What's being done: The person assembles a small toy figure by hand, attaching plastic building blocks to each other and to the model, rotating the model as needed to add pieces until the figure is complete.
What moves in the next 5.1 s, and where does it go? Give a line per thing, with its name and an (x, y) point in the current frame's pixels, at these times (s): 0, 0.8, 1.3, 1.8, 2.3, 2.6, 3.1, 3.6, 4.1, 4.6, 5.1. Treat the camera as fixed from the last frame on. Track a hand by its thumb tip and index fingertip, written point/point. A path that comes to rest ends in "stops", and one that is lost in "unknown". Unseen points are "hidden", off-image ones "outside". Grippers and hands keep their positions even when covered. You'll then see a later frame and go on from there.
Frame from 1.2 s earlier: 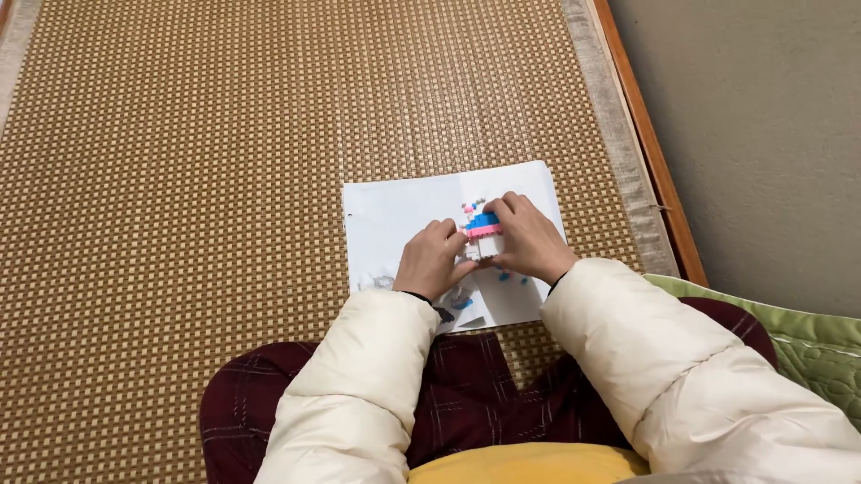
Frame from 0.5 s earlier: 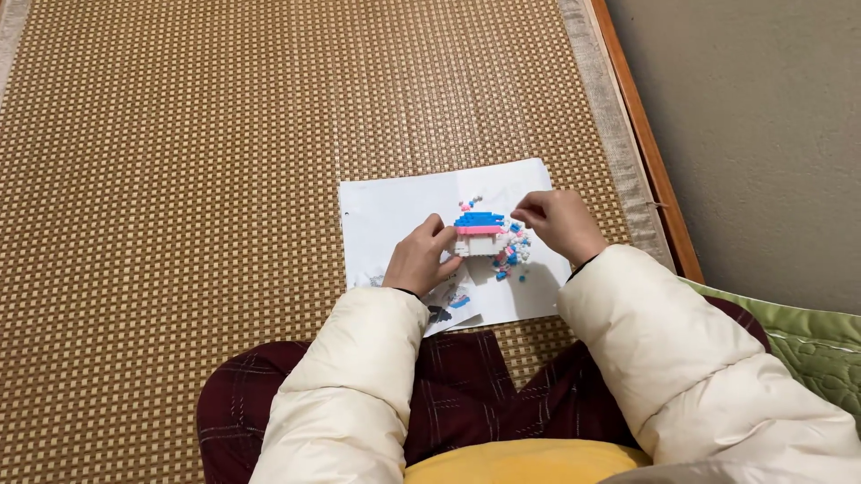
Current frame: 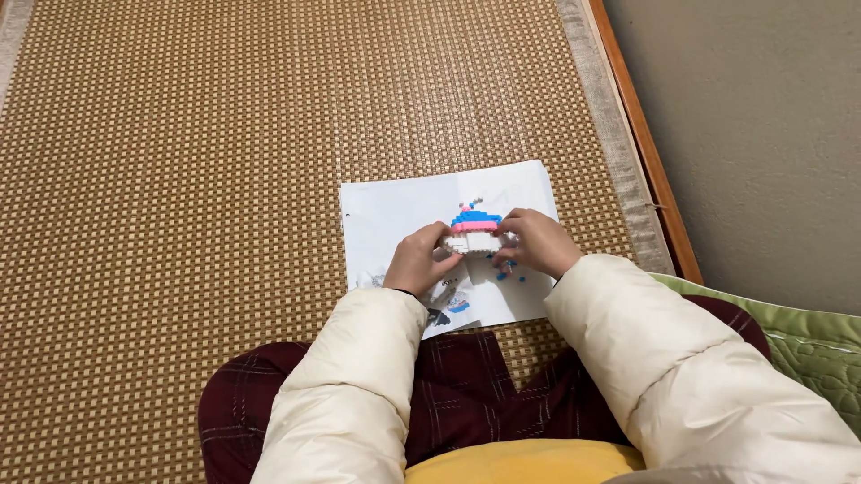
white, pink and blue building-block figure: (475, 233) (467, 231) (462, 232) (456, 230) (461, 232) stops
left hand: (456, 257)/(447, 238) (458, 256)/(460, 223) (463, 258)/(457, 231) (462, 255)/(457, 233) (453, 256)/(444, 238) stops
right hand: (496, 259)/(497, 237) (469, 249)/(473, 237) (464, 248)/(466, 234) (459, 247)/(458, 233) (469, 274)/(463, 203) (474, 259)/(463, 211) stops

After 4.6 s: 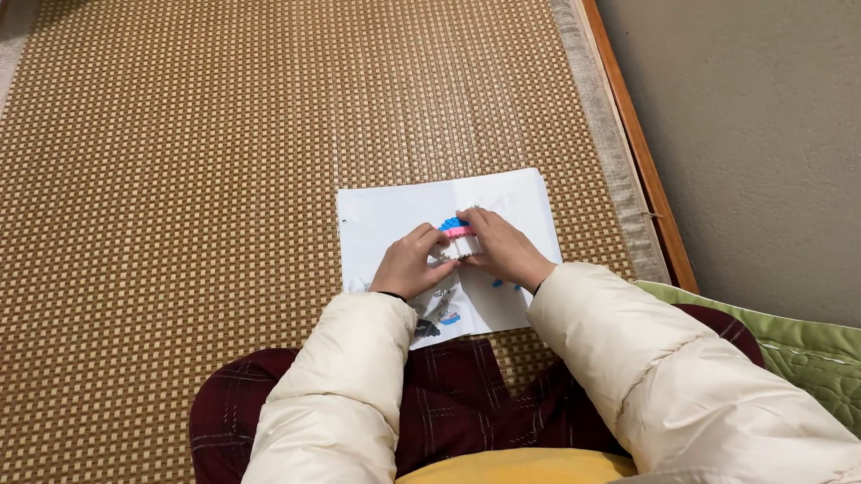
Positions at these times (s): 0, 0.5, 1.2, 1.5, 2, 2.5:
white, pink and blue building-block figure: (459, 238) (459, 238) (460, 237) (458, 237) (447, 227) (394, 215)
left hand: (451, 265)/(444, 248) (452, 265)/(445, 247) (451, 263)/(445, 248) (450, 262)/(444, 248) (439, 241)/(427, 232) (374, 211)/(374, 220)
right hand: (466, 264)/(461, 218) (469, 261)/(461, 217) (465, 263)/(461, 218) (466, 263)/(460, 219) (456, 262)/(457, 193) (465, 250)/(472, 252)

